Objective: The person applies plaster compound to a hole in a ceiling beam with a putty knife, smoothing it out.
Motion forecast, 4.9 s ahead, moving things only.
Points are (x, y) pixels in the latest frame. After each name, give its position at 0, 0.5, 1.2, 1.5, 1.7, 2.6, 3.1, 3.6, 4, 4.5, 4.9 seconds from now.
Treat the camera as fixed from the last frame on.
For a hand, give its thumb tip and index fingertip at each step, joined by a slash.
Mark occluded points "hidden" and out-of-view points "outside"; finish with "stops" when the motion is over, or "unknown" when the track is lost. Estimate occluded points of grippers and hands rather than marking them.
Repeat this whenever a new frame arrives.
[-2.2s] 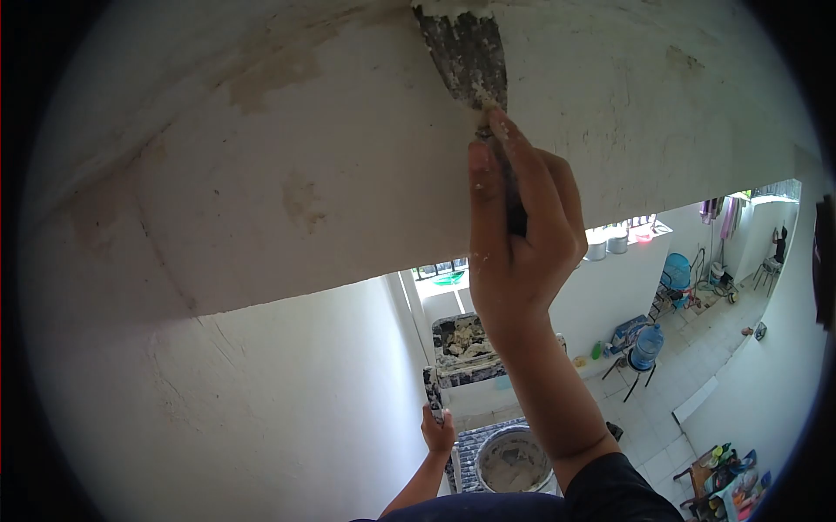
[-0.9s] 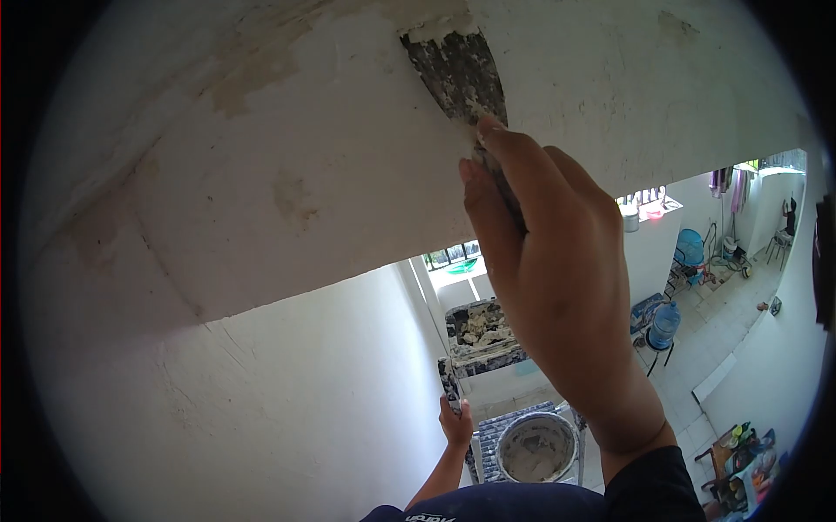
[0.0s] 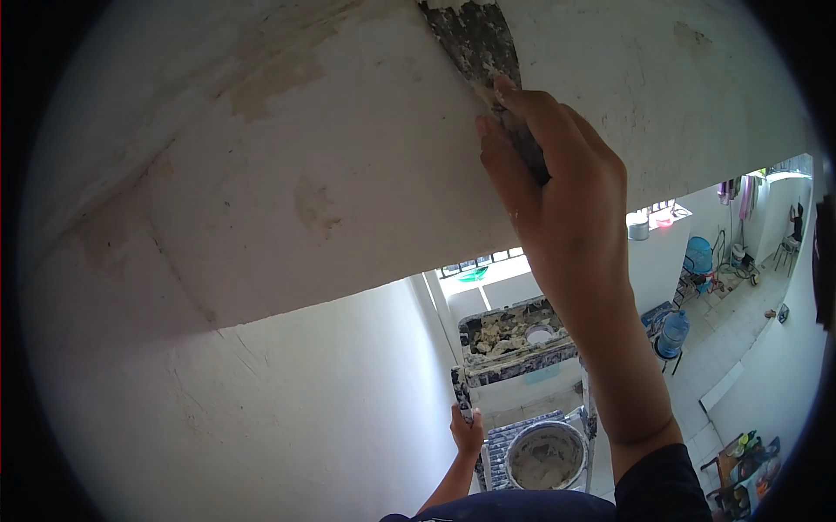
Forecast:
plaster-stained metal putty knife: (495, 90) (537, 146) (467, 95) (457, 99) (468, 103) (657, 64) (556, 101) (519, 79) (602, 195) (554, 356) (556, 382)
right hand: (492, 128)/(503, 101) (545, 204)/(550, 146) (474, 141)/(484, 93) (463, 138)/(476, 103) (474, 156)/(487, 123) (701, 128)/(671, 49) (543, 159)/(564, 91) (498, 119)/(523, 71) (596, 256)/(620, 191) (550, 378)/(557, 361) (553, 406)/(558, 385)

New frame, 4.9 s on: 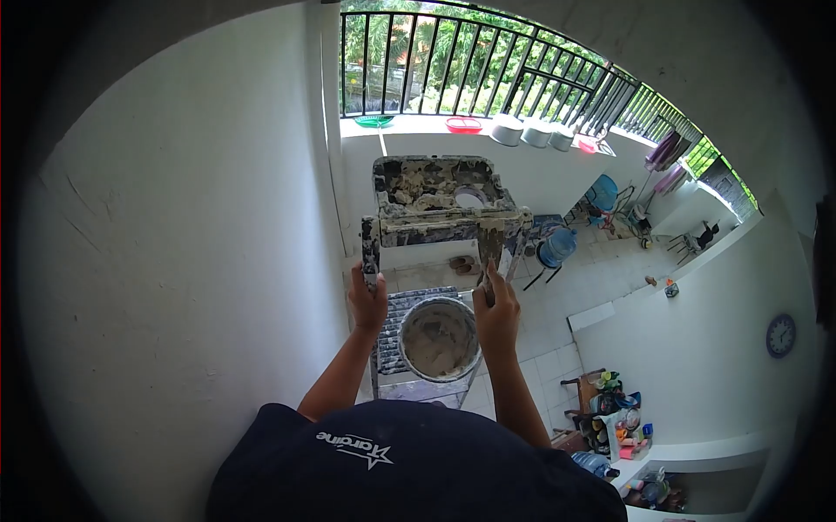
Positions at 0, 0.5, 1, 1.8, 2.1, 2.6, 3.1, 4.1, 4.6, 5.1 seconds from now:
plaster-stained metal putty knife: (490, 262) (507, 254) (479, 293) (595, 333) (781, 301) hidden hidden hidden hidden hidden
right hand: (483, 290)/(492, 267) (513, 270)/(513, 256) (490, 301)/(485, 307) (598, 353)/(638, 328) unknown

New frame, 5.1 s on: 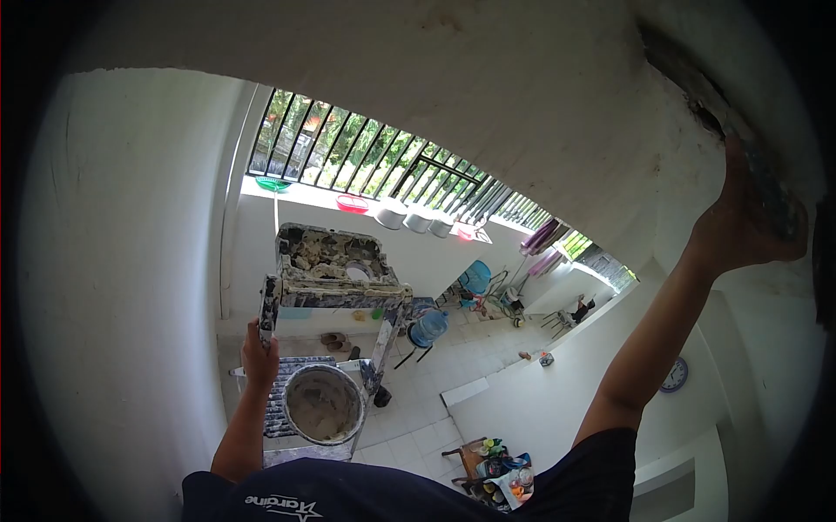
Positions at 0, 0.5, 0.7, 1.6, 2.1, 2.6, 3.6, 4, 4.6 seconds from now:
plaster-stained metal putty knife: (729, 120) (726, 128) (725, 144) (653, 147) (603, 152) (645, 137) (469, 395) (409, 421) (450, 420)
right hand: (731, 136)/(786, 190) (714, 136)/(767, 188) (716, 151)/(750, 181) (646, 221)/(666, 182) (566, 199)/(597, 196) (606, 163)/(640, 168) (466, 413)/(479, 413) (433, 418)/(431, 421) (470, 401)/(466, 409)

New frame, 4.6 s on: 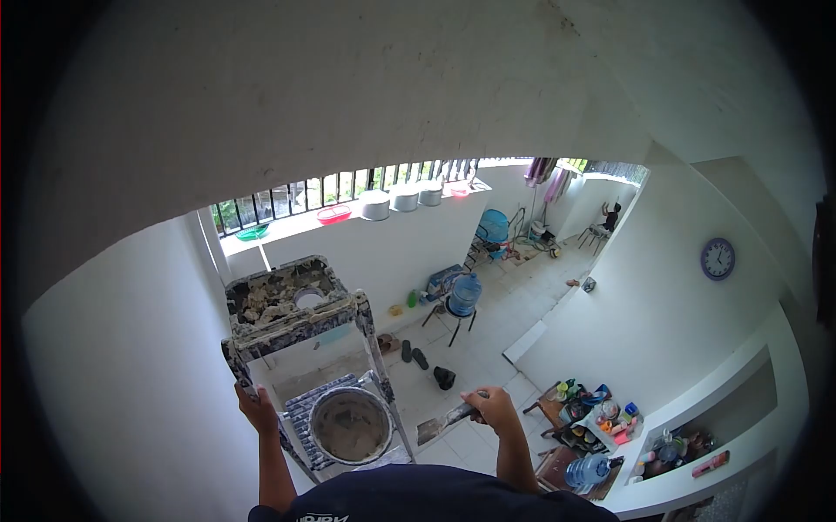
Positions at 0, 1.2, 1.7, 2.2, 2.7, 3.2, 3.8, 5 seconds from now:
plaster-stained metal putty knife: (452, 418) (563, 77) (583, 88) (558, 151) (375, 423) (354, 440) (346, 439) (364, 406)
right hand: (468, 392)/(469, 399) (557, 89)/(561, 78) (577, 102)/(579, 90) (561, 179)/(561, 158) (383, 434)/(383, 423) (363, 444)/(358, 439) (358, 443)/(354, 439) (368, 419)/(369, 401)

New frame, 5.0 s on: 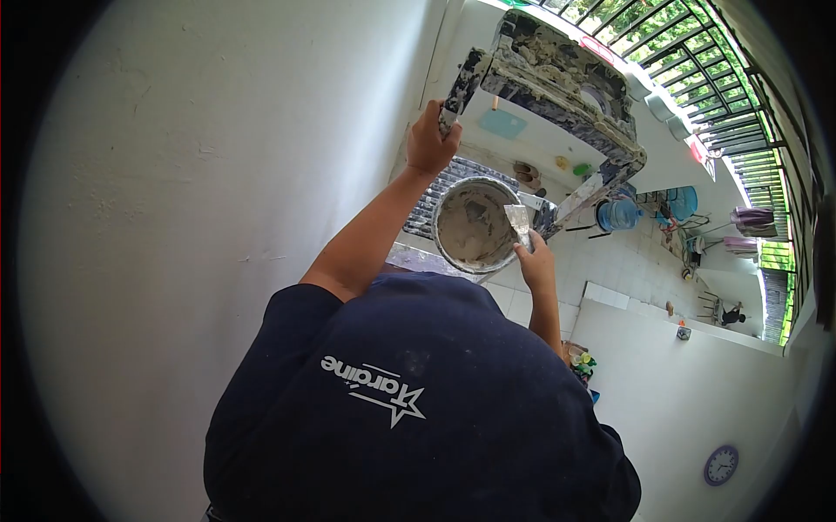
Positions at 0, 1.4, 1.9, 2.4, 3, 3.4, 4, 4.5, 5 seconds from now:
plaster-stained metal putty knife: (522, 230) (590, 195) (552, 219) (682, 236) (659, 198) (662, 214) (655, 207) (641, 187) (596, 133)
right hand: (516, 245)/(529, 230) (588, 205)/(590, 197) (538, 245)/(564, 225) (654, 247)/(673, 243) (648, 220)/(667, 208) (657, 233)/(670, 220) (648, 226)/(660, 214) (634, 205)/(645, 193) (605, 163)/(614, 147)

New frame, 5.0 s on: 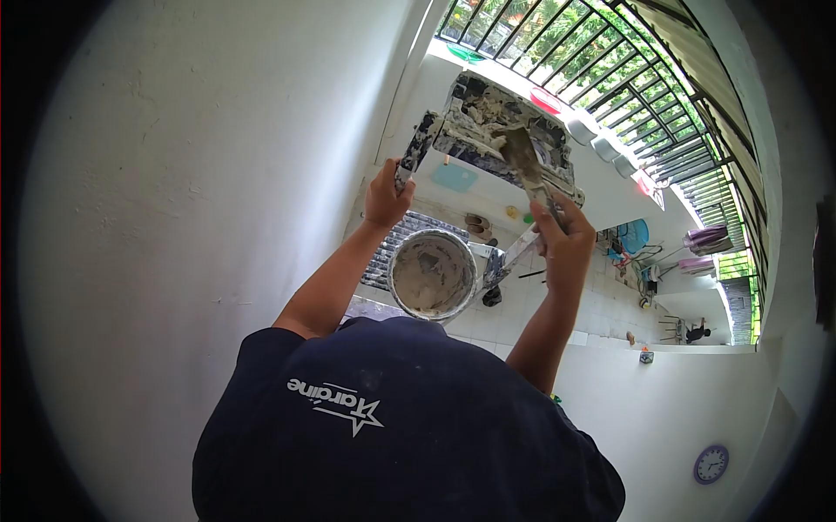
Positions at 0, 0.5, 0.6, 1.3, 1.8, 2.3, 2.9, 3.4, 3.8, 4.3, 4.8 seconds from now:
plaster-stained metal putty knife: (533, 181) (608, 222) (611, 217) (617, 202) (598, 194) (594, 213) (575, 210) (509, 187) (488, 267) (440, 320) (447, 306)
right hand: (541, 207)/(550, 192) (616, 230)/(618, 219) (619, 226)/(620, 214) (627, 211)/(623, 197) (614, 207)/(609, 191) (615, 229)/(608, 206) (566, 233)/(581, 216) (501, 217)/(524, 189) (477, 292)/(483, 281) (438, 340)/(452, 328) (446, 326)/(455, 323)

